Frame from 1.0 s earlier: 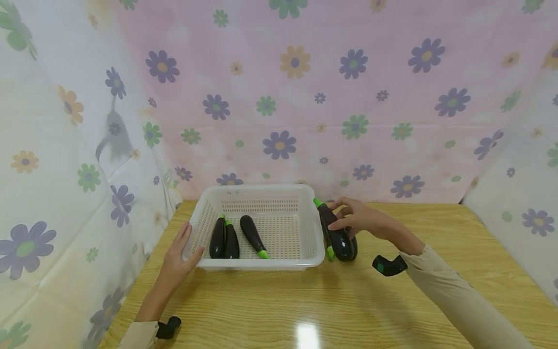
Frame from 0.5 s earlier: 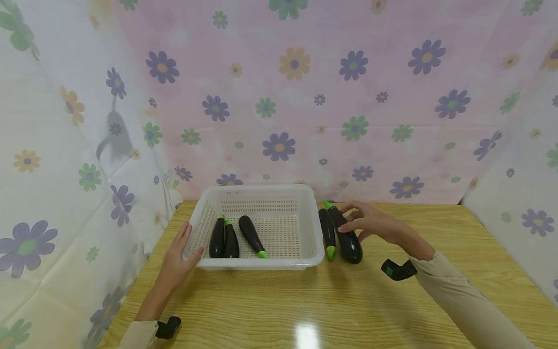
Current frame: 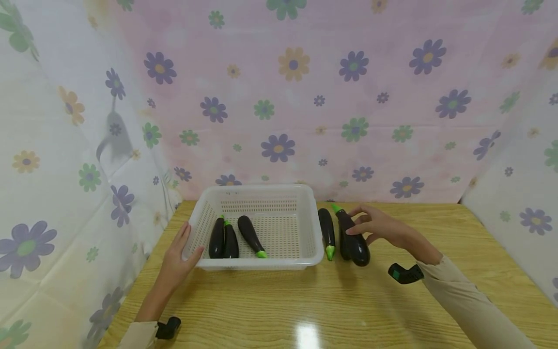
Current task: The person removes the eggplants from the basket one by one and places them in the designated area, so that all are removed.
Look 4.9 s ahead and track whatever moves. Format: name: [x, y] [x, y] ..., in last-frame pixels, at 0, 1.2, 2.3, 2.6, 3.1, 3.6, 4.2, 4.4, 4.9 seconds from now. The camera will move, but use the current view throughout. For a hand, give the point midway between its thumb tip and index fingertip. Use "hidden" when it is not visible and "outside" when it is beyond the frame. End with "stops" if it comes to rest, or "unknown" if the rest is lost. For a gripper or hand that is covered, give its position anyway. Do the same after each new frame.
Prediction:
dark purple eggplant with green stem: [353, 238] [363, 251] [368, 242] [370, 240] [370, 243] [361, 247] stops
right hand: [355, 224] [370, 229] [373, 233] [374, 231] [374, 231] [372, 225] [360, 217] [353, 216] [337, 213]

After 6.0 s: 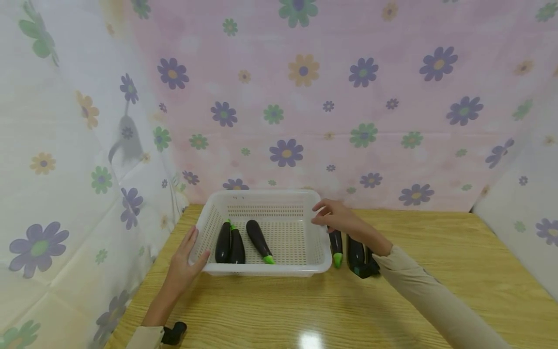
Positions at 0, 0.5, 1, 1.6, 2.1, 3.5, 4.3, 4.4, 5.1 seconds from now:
dark purple eggplant with green stem: [258, 240] [258, 240] [258, 240] [258, 240] [258, 240] [264, 235] [272, 226] [274, 227] [290, 227]
right hand: [318, 216] [308, 214] [296, 215] [274, 219] [263, 226] [259, 224] [269, 216] [271, 216] [288, 216]

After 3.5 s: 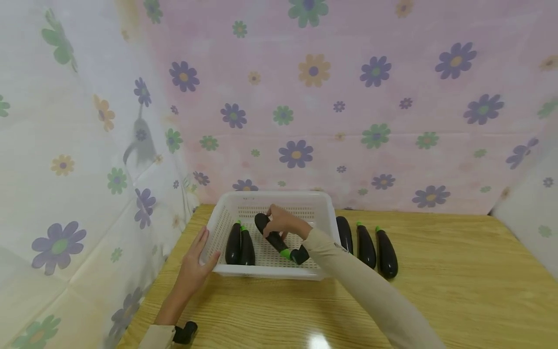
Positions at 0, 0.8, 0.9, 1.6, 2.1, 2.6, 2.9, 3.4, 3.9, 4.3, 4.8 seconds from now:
dark purple eggplant with green stem: [273, 237] [282, 228] [284, 228] [300, 229] [314, 229] [324, 228] [330, 227] [341, 229] [351, 232] [358, 233] [365, 235]
right hand: [269, 226] [278, 218] [280, 218] [298, 217] [311, 215] [323, 215] [329, 215] [341, 215] [350, 215] [358, 217] [366, 219]

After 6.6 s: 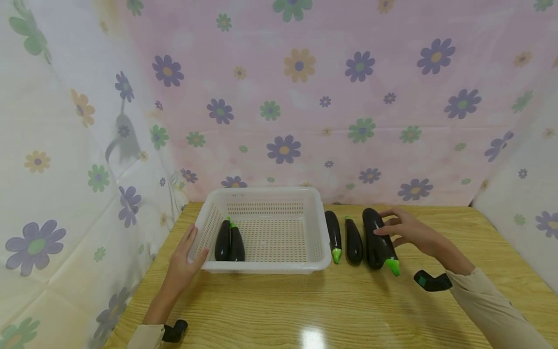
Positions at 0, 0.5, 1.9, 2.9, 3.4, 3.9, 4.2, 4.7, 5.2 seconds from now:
dark purple eggplant with green stem: [380, 238] [386, 241] [389, 247] [389, 245] stops
right hand: [384, 223] [391, 226] [399, 234] [400, 231] [401, 225] [386, 213] [370, 212] [347, 214] [326, 212]

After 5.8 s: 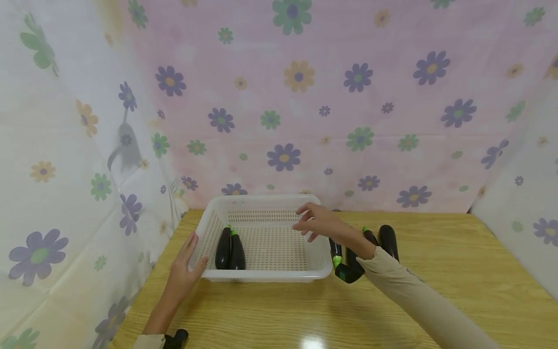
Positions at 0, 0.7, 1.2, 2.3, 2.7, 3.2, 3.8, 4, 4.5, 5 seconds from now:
dark purple eggplant with green stem: [237, 252] [237, 252] [237, 252] [237, 252] [237, 252] [241, 251] [252, 243] [258, 239] [267, 234] [278, 232]
right hand: [300, 221] [280, 224] [268, 226] [244, 239] [238, 249] [240, 253] [250, 241] [256, 236] [267, 226] [277, 223]

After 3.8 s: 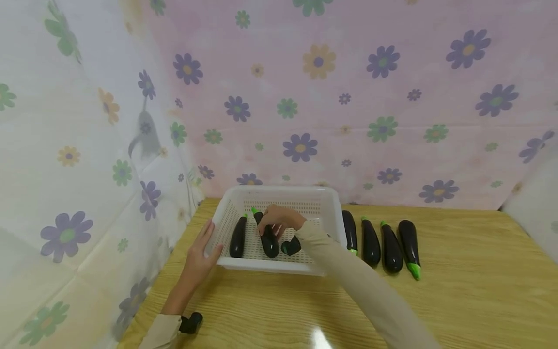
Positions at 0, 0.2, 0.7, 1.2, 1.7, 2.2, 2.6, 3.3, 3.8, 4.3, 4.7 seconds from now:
dark purple eggplant with green stem: [266, 235] [272, 230] [281, 226] [293, 224] [309, 223] [331, 226] [345, 225] [377, 228] [396, 235] [411, 242] [417, 245]
right hand: [264, 232] [270, 227] [281, 218] [292, 215] [308, 212] [331, 215] [346, 214] [377, 217] [398, 222] [413, 227] [420, 230]

